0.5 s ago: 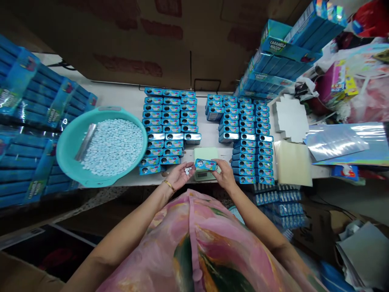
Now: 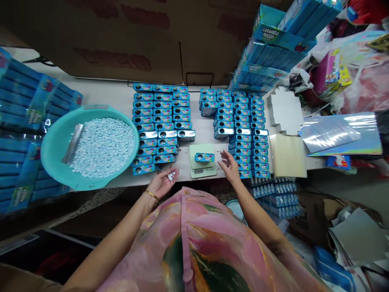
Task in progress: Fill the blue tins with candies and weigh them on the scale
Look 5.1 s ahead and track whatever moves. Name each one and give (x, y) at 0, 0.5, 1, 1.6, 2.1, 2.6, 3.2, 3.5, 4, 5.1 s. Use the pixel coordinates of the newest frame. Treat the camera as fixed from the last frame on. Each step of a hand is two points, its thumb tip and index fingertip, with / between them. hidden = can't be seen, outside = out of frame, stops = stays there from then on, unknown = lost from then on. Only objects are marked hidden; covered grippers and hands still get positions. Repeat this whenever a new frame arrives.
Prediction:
blue candy tin: (204, 157) (204, 157) (204, 157) (203, 157) (204, 158) (205, 158) (184, 166) (163, 168) stops
blue candy tin: (209, 109) (209, 109) (209, 109) (209, 109) (209, 109) (209, 109) (209, 109) (209, 109) (206, 110) (202, 159)
handful of pale blue candies: (171, 175) (168, 178) (171, 177) hidden hidden (160, 177) (155, 189) (165, 178) (158, 187) hidden
left hand: (170, 172)/(174, 168) (167, 175)/(170, 170) (172, 177)/(173, 171) (195, 165)/(196, 157) (196, 161)/(196, 153) (161, 173)/(163, 168) (156, 185)/(158, 179) (166, 175)/(166, 172) (159, 183)/(162, 178) (193, 172)/(194, 167)
right hand: (218, 163)/(223, 150) (222, 159)/(225, 151) (211, 162)/(214, 150) (201, 161)/(197, 161) (213, 156)/(209, 154) (211, 163)/(212, 149) (187, 170)/(183, 160) (173, 164)/(169, 156) (208, 109)/(206, 110) (216, 175)/(215, 167)

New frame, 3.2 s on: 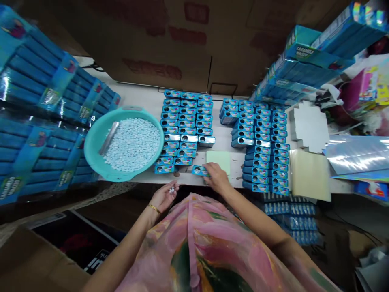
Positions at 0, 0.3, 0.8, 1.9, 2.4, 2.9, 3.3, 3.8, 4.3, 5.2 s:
blue candy tin: (201, 170) (182, 170) stops
blue candy tin: (229, 118) (229, 118) (227, 119) (218, 165) (218, 165) (225, 168) (226, 167) (231, 168) (232, 163) (233, 163)
handful of pale blue candies: (172, 189) (182, 179) (175, 188) hidden (211, 178) (211, 167) (212, 167) (212, 167) (213, 167) (202, 186)
pale green digital scale: (218, 166) (218, 166) (218, 166) (218, 168) (232, 168) stops
left hand: (173, 185)/(176, 180) (183, 176)/(184, 174) (177, 183)/(180, 179) (208, 177)/(210, 172) (216, 174)/(218, 172) (209, 160)/(216, 161) (215, 162)/(220, 162) (221, 162)/(225, 162) (213, 161)/(217, 161) (203, 180)/(208, 181)
right hand: (204, 174)/(202, 165) (191, 167)/(189, 159) (230, 118)/(227, 119) (230, 184)/(229, 175) (240, 184)/(244, 172) (228, 174)/(222, 166) (226, 177)/(217, 170) (230, 176)/(221, 170) (237, 167)/(238, 160) (203, 189)/(201, 186)

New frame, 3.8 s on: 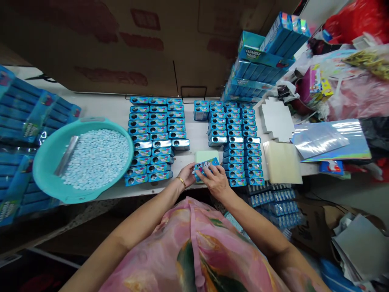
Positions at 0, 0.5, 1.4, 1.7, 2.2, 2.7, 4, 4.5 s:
handful of pale blue candies: (190, 170) (190, 169) (180, 191) (180, 191) (183, 180) (187, 170) hidden (177, 195)
left hand: (198, 163)/(201, 162) (190, 163)/(193, 163) (181, 184)/(185, 184) (183, 184)/(186, 183) (182, 176)/(185, 173) (188, 162)/(191, 162) unknown
right hand: (204, 176)/(195, 171) (213, 166)/(214, 158) (182, 193)/(180, 191) (182, 195)/(181, 192) (215, 169)/(220, 159) (206, 174)/(200, 163) (178, 195)/(178, 193) (178, 197)/(178, 195)

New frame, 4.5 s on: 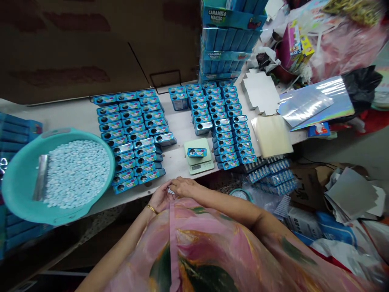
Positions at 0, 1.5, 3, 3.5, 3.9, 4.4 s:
blue candy tin: (197, 152) (192, 160) (196, 152) (165, 146) stops
blue candy tin: (179, 101) (179, 101) (179, 101) (179, 101) (177, 100) (191, 146)
handful of pale blue candies: (171, 191) (178, 167) (162, 182) (150, 190) (144, 193) (155, 185)
left hand: (173, 182)/(176, 181) (177, 160)/(179, 159) (161, 177)/(163, 173) (149, 184)/(153, 179) (143, 187)/(147, 182) (153, 179)/(157, 175)
right hand: (172, 193)/(172, 191) (196, 164)/(191, 155) (199, 157)/(196, 146) (169, 145)/(165, 140) (176, 100)/(174, 99) (194, 147)/(191, 148)

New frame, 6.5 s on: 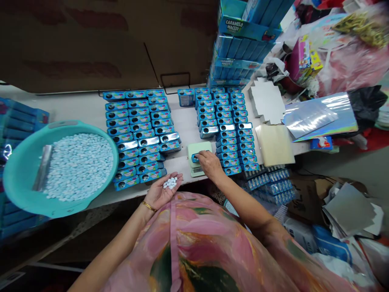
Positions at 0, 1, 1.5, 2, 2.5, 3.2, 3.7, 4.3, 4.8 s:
blue candy tin: (199, 157) (202, 156) (202, 156) (202, 156) (187, 168) (198, 155) (202, 156) stops
handful of pale blue candies: (171, 182) (168, 194) (171, 192) (172, 188) (176, 175) (174, 171) (171, 190) (164, 199) (170, 201)
left hand: (170, 176)/(176, 171) (172, 186)/(177, 183) (176, 185)/(183, 183) (172, 182)/(176, 180) (175, 165)/(178, 164) (175, 166)/(177, 164) (174, 184)/(175, 181) (167, 195)/(170, 186) (176, 198)/(177, 191)
right hand: (201, 159)/(197, 157) (173, 197)/(171, 192) (175, 197)/(174, 195) (208, 162)/(211, 150) (197, 170)/(188, 162) (204, 159)/(202, 151) (191, 189)/(187, 190) (169, 196)/(165, 193) (172, 199)/(171, 196)

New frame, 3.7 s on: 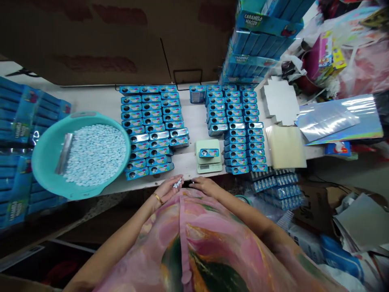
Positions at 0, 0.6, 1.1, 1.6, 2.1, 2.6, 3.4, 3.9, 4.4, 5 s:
blue candy tin: (209, 152) (209, 152) (209, 152) (209, 152) (209, 152) (209, 153) (179, 149) stops
blue candy tin: (218, 129) (218, 129) (218, 129) (218, 129) (218, 129) (218, 129) (216, 129) (207, 155) (210, 154) (210, 154)
handful of pale blue candies: (177, 184) (171, 192) (176, 194) (188, 185) (180, 184) (148, 184) (148, 187) (165, 181) (174, 188) (179, 183)
left hand: (180, 178)/(181, 175) (174, 188)/(177, 179) (182, 192)/(184, 185) (191, 181)/(193, 175) (181, 178)/(184, 176) (148, 177)/(152, 176) (150, 179)/(152, 178) (166, 175)/(170, 171) (176, 183)/(180, 174) (181, 178)/(187, 171)
right hand: (197, 185)/(193, 185) (175, 190)/(172, 187) (178, 193)/(177, 190) (196, 175)/(194, 175) (191, 179)/(187, 173) (213, 158)/(210, 147) (218, 130)/(216, 128) (209, 158)/(204, 156) (178, 188)/(177, 184) (191, 177)/(189, 175)

